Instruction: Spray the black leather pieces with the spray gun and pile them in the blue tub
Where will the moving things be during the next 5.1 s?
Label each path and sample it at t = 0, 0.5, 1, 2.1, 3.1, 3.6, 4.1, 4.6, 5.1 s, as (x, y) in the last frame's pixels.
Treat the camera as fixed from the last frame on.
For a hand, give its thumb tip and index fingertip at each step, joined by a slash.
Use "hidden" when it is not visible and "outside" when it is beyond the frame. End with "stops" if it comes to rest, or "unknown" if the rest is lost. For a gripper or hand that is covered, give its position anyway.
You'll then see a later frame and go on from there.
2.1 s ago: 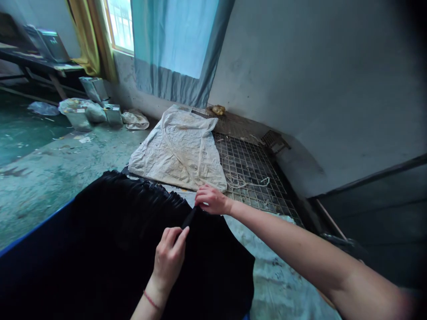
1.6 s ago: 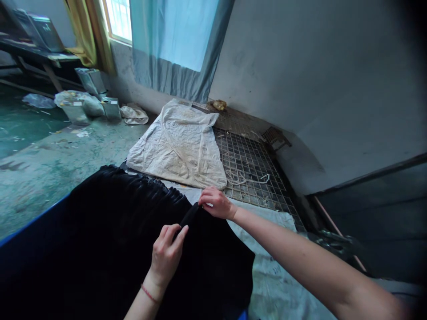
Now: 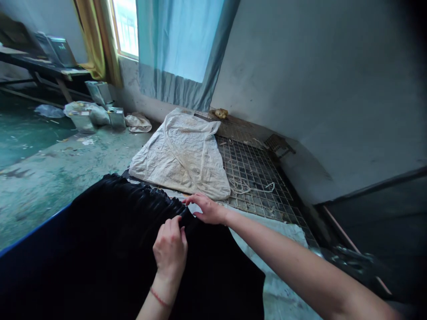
bunch of black leather pieces: (220, 271) (225, 273) (225, 276) (195, 268) (173, 235) stops
left hand: (179, 226)/(180, 218) (184, 238)/(191, 234) (184, 239)/(193, 236) (211, 245)/(205, 237) outside outside outside outside outside
right hand: (197, 213)/(187, 206) (207, 213)/(203, 217) (209, 215)/(202, 217) (288, 244)/(290, 249) outside outside outside outside outside

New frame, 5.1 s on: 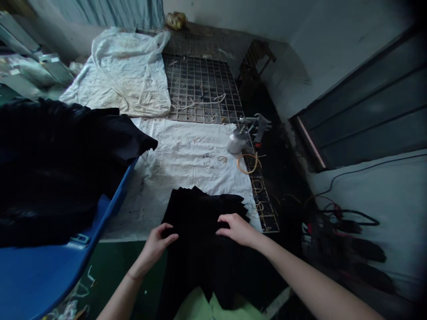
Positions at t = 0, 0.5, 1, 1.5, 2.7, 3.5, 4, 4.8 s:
silver spray gun: (244, 134) (244, 134) (244, 134) (244, 134) (242, 134) (252, 174) (244, 165) (242, 166)
bunch of black leather pieces: (199, 253) (195, 240) (196, 237) (208, 220) (235, 178) (233, 181) stops
left hand: (176, 231)/(173, 228) (175, 219)/(172, 210) (176, 220)/(174, 219) (188, 203)/(192, 203) (223, 177)/(224, 167) (228, 186)/(225, 172) stops
right hand: (215, 229)/(215, 226) (207, 209)/(208, 206) (207, 207)/(208, 200) (223, 209)/(223, 204) (249, 133)/(249, 134) (252, 170)/(255, 171) (243, 161)/(245, 162) (241, 162)/(244, 163)

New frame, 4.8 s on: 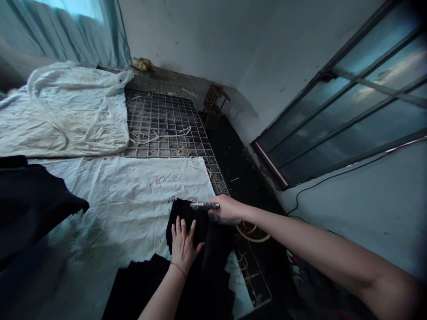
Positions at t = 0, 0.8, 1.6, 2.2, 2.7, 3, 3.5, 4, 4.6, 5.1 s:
silver spray gun: (212, 211) (211, 157) (211, 158) (212, 157) (208, 163) (196, 177) (203, 177) (202, 179) (197, 184) (197, 184)
bunch of black leather pieces: (200, 238) (202, 231) (205, 232) (213, 237) (217, 240) (218, 239) (194, 251) (171, 302) outside outside
left hand: (202, 241)/(195, 220) (178, 215)/(172, 212) (179, 214)/(180, 210) (190, 239)/(202, 238) (192, 248)/(195, 245) (196, 246)/(196, 242) (189, 232)/(184, 228) (148, 264)/(152, 255) (127, 301)/(131, 275) (114, 311)/(119, 268)
right hand: (210, 210)/(213, 211) (214, 158)/(212, 157) (218, 158)/(219, 156) (219, 158)/(222, 156) (217, 161)/(217, 160) (207, 174)/(208, 173) (212, 175)/(213, 167) (220, 174)/(219, 165) (134, 250)/(132, 255) (137, 258)/(118, 265)

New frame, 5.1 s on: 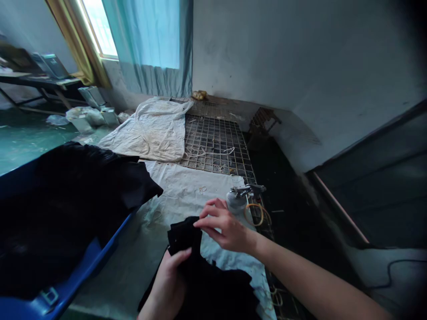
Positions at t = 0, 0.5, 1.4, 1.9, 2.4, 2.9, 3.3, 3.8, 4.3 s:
silver spray gun: (242, 196) (242, 196) (243, 196) (242, 195) (264, 199) (242, 202) (234, 201) stops
bunch of black leather pieces: (204, 277) (208, 273) (231, 254) (231, 250) (226, 240) (221, 230) stops
left hand: (192, 247)/(189, 232) (196, 249)/(196, 231) (221, 247)/(223, 233) (206, 224)/(203, 218) unknown
right hand: (204, 226)/(196, 225) (214, 260)/(201, 236) (255, 201)/(257, 193) (247, 198)/(242, 192) (264, 200)/(260, 199) (241, 206)/(241, 207) (234, 206)/(236, 208) (231, 205)/(233, 207) (231, 207)/(232, 208)

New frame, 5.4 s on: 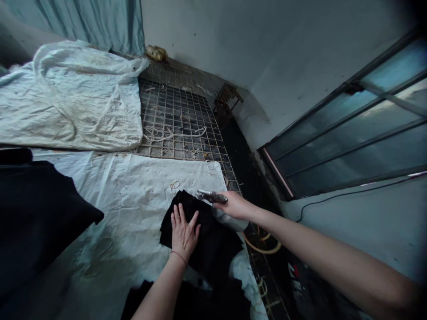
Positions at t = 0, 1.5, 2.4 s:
silver spray gun: (216, 202) (217, 203) (233, 174)
bunch of black leather pieces: (202, 236) (203, 238) (219, 243)
left hand: (200, 225)/(198, 211) (200, 225)/(198, 212) (191, 228)/(196, 229)
right hand: (215, 207)/(215, 207) (217, 208)/(218, 207) (237, 171)/(233, 168)

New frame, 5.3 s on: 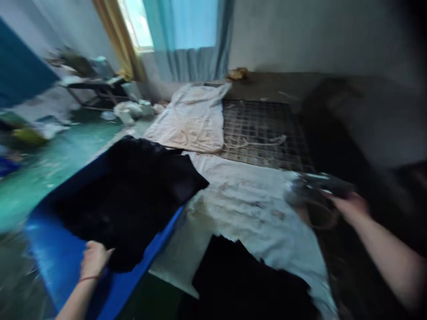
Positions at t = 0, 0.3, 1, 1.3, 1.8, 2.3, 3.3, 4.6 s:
stack of black leather pieces: (247, 284) (247, 284) (238, 305) (241, 309) (233, 309) (232, 309) (233, 310) (230, 308)

